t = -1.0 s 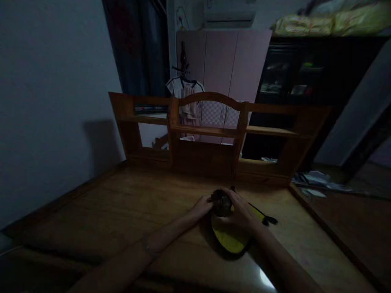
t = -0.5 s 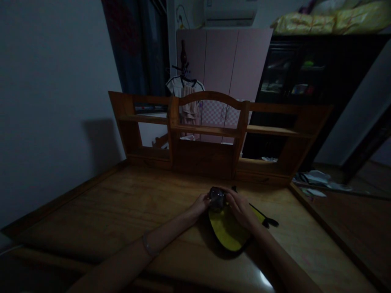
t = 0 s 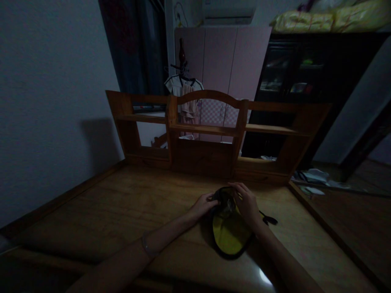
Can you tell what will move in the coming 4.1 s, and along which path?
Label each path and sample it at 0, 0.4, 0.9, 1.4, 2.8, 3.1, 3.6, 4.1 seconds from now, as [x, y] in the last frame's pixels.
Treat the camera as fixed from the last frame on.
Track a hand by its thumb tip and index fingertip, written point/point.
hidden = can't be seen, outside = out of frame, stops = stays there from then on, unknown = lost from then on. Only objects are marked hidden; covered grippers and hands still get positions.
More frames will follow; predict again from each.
shiny glass ball: [226, 203] [226, 202] [226, 201] [219, 199] [220, 201] [221, 202] stops
right hand: [235, 191]/[228, 184] [237, 189]/[233, 187] [231, 190]/[229, 183] [225, 199]/[219, 194] [229, 193]/[227, 195] [227, 193]/[224, 196] [222, 203]/[221, 189] [218, 213]/[221, 190]

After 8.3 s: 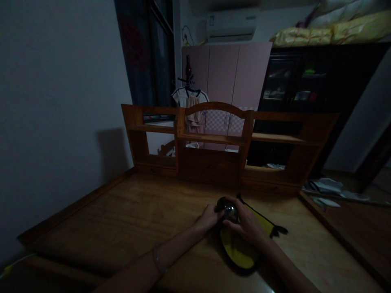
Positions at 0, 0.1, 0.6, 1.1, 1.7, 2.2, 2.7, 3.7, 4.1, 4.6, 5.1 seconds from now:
yellow cloth with black trim: hidden [244, 238] [243, 237] [243, 235] [244, 232] [244, 234] [244, 234] [243, 231] [244, 233] [244, 231] [244, 229]

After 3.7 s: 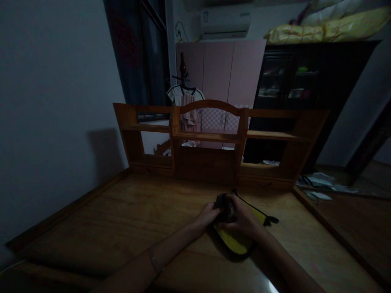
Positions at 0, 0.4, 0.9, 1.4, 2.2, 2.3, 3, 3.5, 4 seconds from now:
yellow cloth with black trim: [239, 227] [240, 228] [240, 227] [240, 225] [239, 228] [239, 227] [237, 220] stops

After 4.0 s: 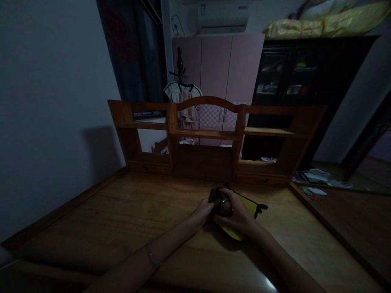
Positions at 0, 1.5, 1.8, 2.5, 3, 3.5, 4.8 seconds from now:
yellow cloth with black trim: [235, 215] hidden [233, 221] [236, 232] [233, 226] stops
right hand: [219, 218]/[221, 191] [219, 218]/[221, 192] [220, 216]/[222, 191] [218, 221]/[218, 195] [221, 212]/[224, 186] [226, 203]/[226, 186] [223, 214]/[224, 190]

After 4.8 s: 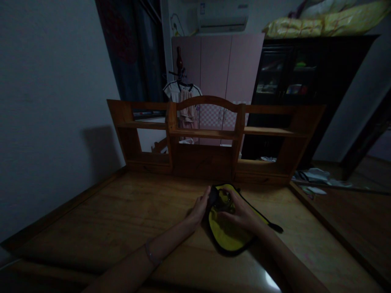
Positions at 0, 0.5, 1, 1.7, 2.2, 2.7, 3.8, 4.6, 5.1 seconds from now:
left hand: [210, 190]/[218, 199] [217, 195]/[219, 195] [221, 201]/[219, 197] [220, 202]/[219, 199] [219, 200]/[219, 200] [218, 200]/[218, 198] [219, 199]/[218, 197] [220, 202]/[220, 199] [221, 201]/[222, 200]

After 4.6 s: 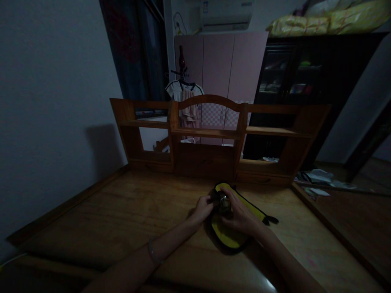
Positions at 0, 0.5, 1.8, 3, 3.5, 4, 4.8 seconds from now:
yellow cloth with black trim: [233, 219] [232, 218] [230, 216] [225, 216] [226, 215] [229, 218] [224, 214]

